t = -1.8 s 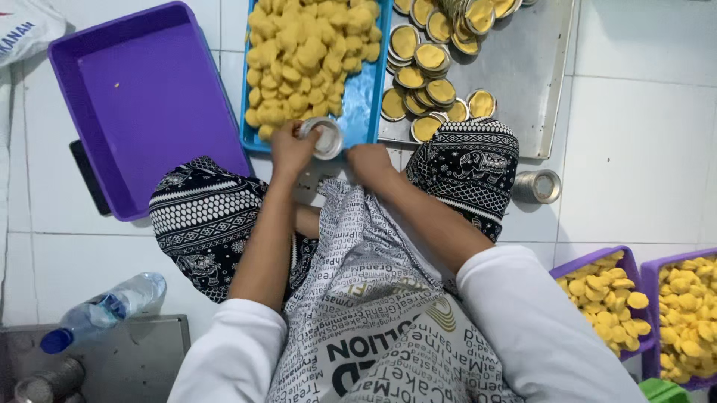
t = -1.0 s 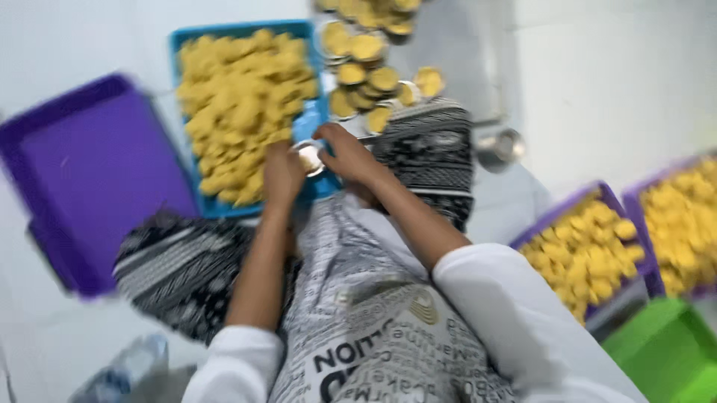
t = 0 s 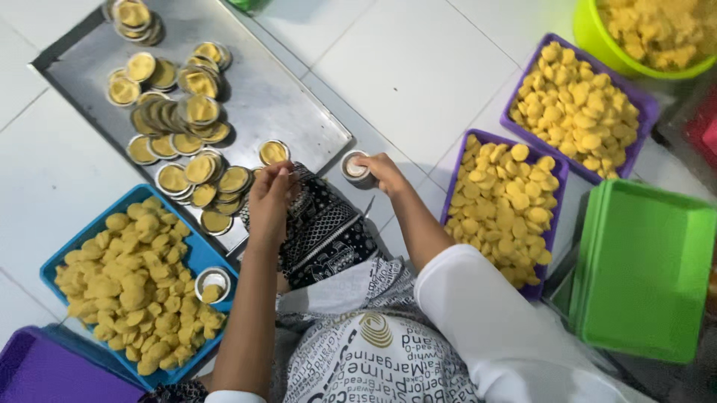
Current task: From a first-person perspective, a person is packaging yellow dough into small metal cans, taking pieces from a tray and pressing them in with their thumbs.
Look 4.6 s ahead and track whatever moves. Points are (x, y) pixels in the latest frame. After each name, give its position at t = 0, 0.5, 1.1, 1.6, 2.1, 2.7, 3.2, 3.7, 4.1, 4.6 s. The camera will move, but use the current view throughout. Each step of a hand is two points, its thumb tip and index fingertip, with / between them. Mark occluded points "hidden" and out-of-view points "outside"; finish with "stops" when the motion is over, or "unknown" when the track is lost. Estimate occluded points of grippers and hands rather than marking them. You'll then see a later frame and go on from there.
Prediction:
tall stack of metal tins: (357, 168) (242, 168) (119, 338) (193, 290) (207, 285) (209, 290) (204, 297) stops
small metal tin: hidden hidden hidden hidden hidden hidden hidden (158, 307) (145, 310) (185, 160)
yellow dough piece: (211, 293) (211, 293) (205, 295) (210, 240) (203, 259) (198, 285) (204, 290) (159, 306) (146, 309) (185, 159)
left hand: (283, 172)/(288, 166) (207, 218)/(213, 202) (104, 338)/(107, 333) (188, 284)/(181, 291) (194, 286)/(189, 281) (193, 291)/(187, 292) (186, 299)/(181, 302) (153, 307)/(149, 307) (143, 306)/(133, 305) (185, 296)/(185, 288)
right hand: (352, 161)/(360, 162) (243, 156)/(250, 150) (200, 299)/(194, 290) (203, 247)/(210, 237) (193, 266)/(200, 251) (198, 294)/(190, 280) (206, 296)/(201, 281) (157, 307)/(161, 283) (142, 294)/(144, 306) (184, 161)/(190, 159)

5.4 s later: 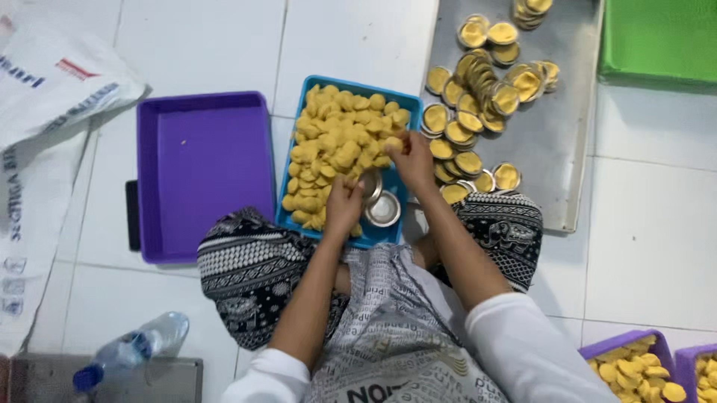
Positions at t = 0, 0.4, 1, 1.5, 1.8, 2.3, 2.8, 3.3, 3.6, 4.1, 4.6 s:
small metal tin: (367, 185) (370, 190) (381, 201) (466, 120) (434, 119) stops
small metal tin: hidden hidden hidden hidden hidden (360, 177) (369, 195) (407, 164) (475, 124) stops
yellow dough piece: (393, 144) (370, 193) (382, 201) (466, 120) (434, 119) stops
yellow dough piece: hidden hidden hidden hidden hidden (376, 152) (369, 195) (407, 164) (475, 122) stops
yellow dough piece: hidden hidden hidden hidden hidden hidden hidden hidden hidden (386, 113) (364, 176)
left hand: (358, 184)/(353, 186) (359, 182)/(359, 182) (372, 185)/(378, 183) (370, 202)/(374, 190) (370, 201)/(365, 198) (348, 181)/(345, 184) (363, 181)/(365, 172) (372, 188)/(364, 174) (379, 196)/(379, 188) (367, 204)/(364, 199) (350, 170)/(352, 177)
right hand: (391, 149)/(400, 139) (364, 183)/(373, 172) (382, 201)/(383, 193) (460, 127)/(460, 126) (426, 127)/(427, 125) (374, 162)/(382, 150) (365, 186)/(367, 183) (421, 154)/(410, 159) (469, 119)/(460, 122) (393, 134)/(385, 113) (363, 181)/(369, 176)

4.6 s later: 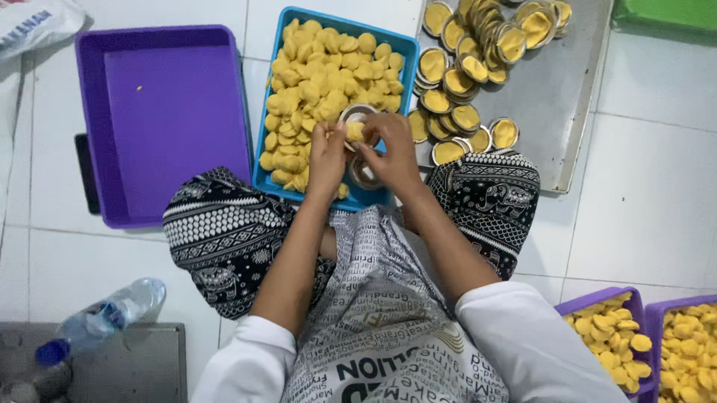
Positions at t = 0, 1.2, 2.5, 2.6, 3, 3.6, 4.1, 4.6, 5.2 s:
small metal tin: (358, 127) (375, 157) (472, 64) stops
small metal tin: hidden hidden hidden hidden hidden (358, 144) (358, 148) (388, 148) (453, 95)
yellow dough piece: (355, 131) (375, 157) (472, 64) stops
yellow dough piece: hidden hidden hidden hidden (361, 109) (360, 115) (358, 147) (388, 149) (451, 94)
left hand: (339, 123)/(341, 132) (372, 148)/(373, 131) (370, 161)/(358, 159) (368, 163)/(357, 163) (361, 164)/(355, 169) (333, 137)/(340, 149) (354, 139)/(351, 145) (382, 139)/(383, 130) (360, 158)/(364, 146)
right hand: (355, 137)/(362, 131) (381, 143)/(375, 147) (357, 107)/(359, 92) (358, 113)/(362, 103) (365, 121)/(368, 114) (366, 111)/(361, 99) (353, 142)/(357, 141) (389, 133)/(387, 135) (456, 83)/(463, 83)

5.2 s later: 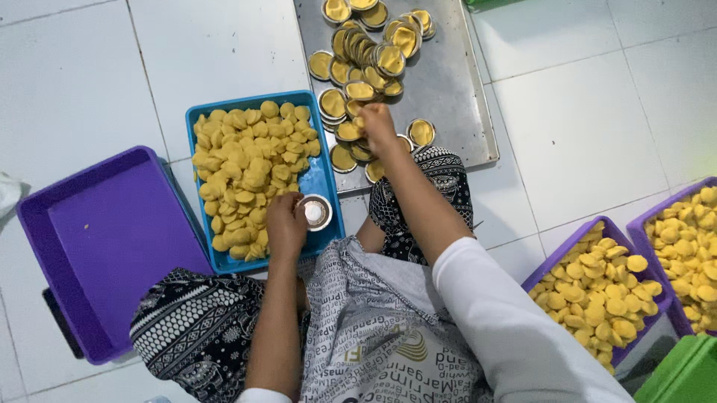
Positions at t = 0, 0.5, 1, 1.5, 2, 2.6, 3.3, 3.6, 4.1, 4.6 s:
small metal tin: hidden (296, 197) (287, 201) (294, 199) (355, 109) (330, 103) stops
small metal tin: hidden hidden hidden hidden hidden hidden hidden (313, 216) (284, 196) (270, 195)
yellow dough piece: hidden (301, 170) (286, 202) (292, 200) (355, 109) (330, 103) stops
clump of yellow dough pieces: hidden hidden hidden hidden hidden hidden hidden (311, 146) (305, 169) (298, 178)
left hand: (301, 207)/(301, 195) (291, 196)/(286, 203) (269, 196)/(279, 205) (296, 194)/(283, 181) (296, 191)/(301, 183) (302, 205)/(306, 197) (308, 207)/(301, 208) (310, 207)/(305, 209) (282, 194)/(279, 195) (276, 188)/(272, 186)
right hand: (359, 111)/(366, 108) (303, 173)/(312, 159) (279, 189)/(287, 192) (295, 180)/(297, 188) (364, 111)/(365, 116) (309, 140)/(299, 128) (310, 150)/(309, 147) (311, 156)/(317, 142) (302, 176)/(300, 156) (309, 169)/(307, 157)

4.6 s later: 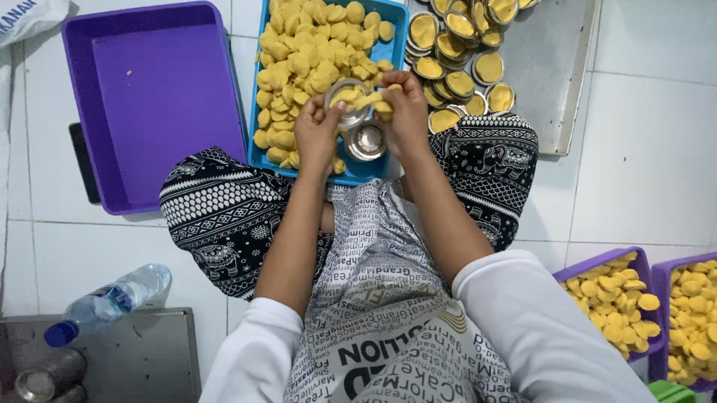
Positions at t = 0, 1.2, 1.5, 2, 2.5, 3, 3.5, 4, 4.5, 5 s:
small metal tin: (348, 103) (360, 118) (371, 128) (478, 60) (481, 65) stops
small metal tin: hidden hidden hidden hidden (363, 140) (355, 109) (348, 108) (364, 127) (372, 119) (365, 116)
clump of yellow dough pieces: (367, 101) (374, 149) (394, 156) (456, 75) (397, 89) (373, 99) (387, 112) hidden hidden hidden
left hand: (343, 103)/(338, 99) (354, 108)/(354, 96) (370, 107)/(366, 111) (354, 130)/(357, 123) (356, 128)/(347, 125) (344, 108)/(338, 116) (351, 105)/(339, 97) (363, 111)/(358, 119) (359, 105)/(366, 91) (350, 102)/(343, 102)
right hand: (383, 94)/(387, 80) (365, 101)/(357, 107) (380, 104)/(372, 115) (480, 51)/(466, 59) (401, 91)/(412, 87) (382, 106)/(392, 90) (395, 107)/(380, 95) (373, 107)/(362, 117) (367, 102)/(369, 109) (360, 114)/(365, 106)

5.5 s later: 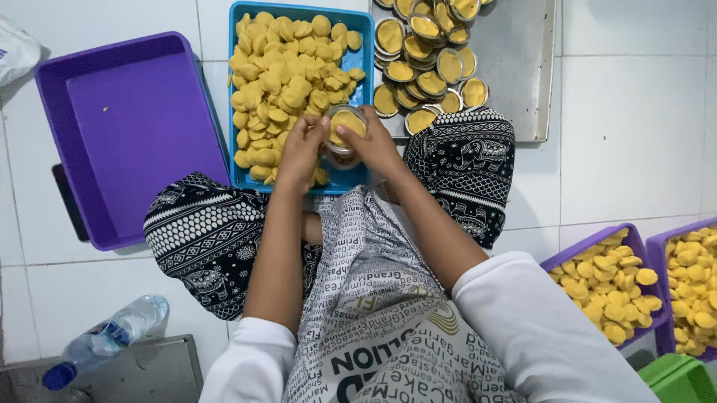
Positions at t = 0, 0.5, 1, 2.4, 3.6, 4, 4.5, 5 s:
small metal tin: (346, 127) (400, 70) (387, 35) stops
small metal tin: hidden (327, 125) (334, 121) (365, 111) (441, 67) stops
clump of yellow dough pieces: hidden (404, 106) (369, 94) (364, 110) (441, 67) stops
clump of yellow dough pieces: hidden hidden hidden hidden (328, 94) (334, 101) (363, 105) (357, 123)
left hand: (325, 121)/(325, 126) (322, 116)/(319, 105) (316, 119)/(316, 114) (342, 122)/(361, 128) (320, 116)/(322, 109) (335, 143)/(334, 135) (330, 140)/(327, 135) (341, 141)/(332, 146)
right hand: (336, 128)/(350, 113) (408, 81)/(408, 82) (365, 99)/(376, 85) (373, 107)/(380, 112) (338, 113)/(339, 98) (345, 117)/(338, 102) (365, 104)/(365, 89) (348, 129)/(356, 110)

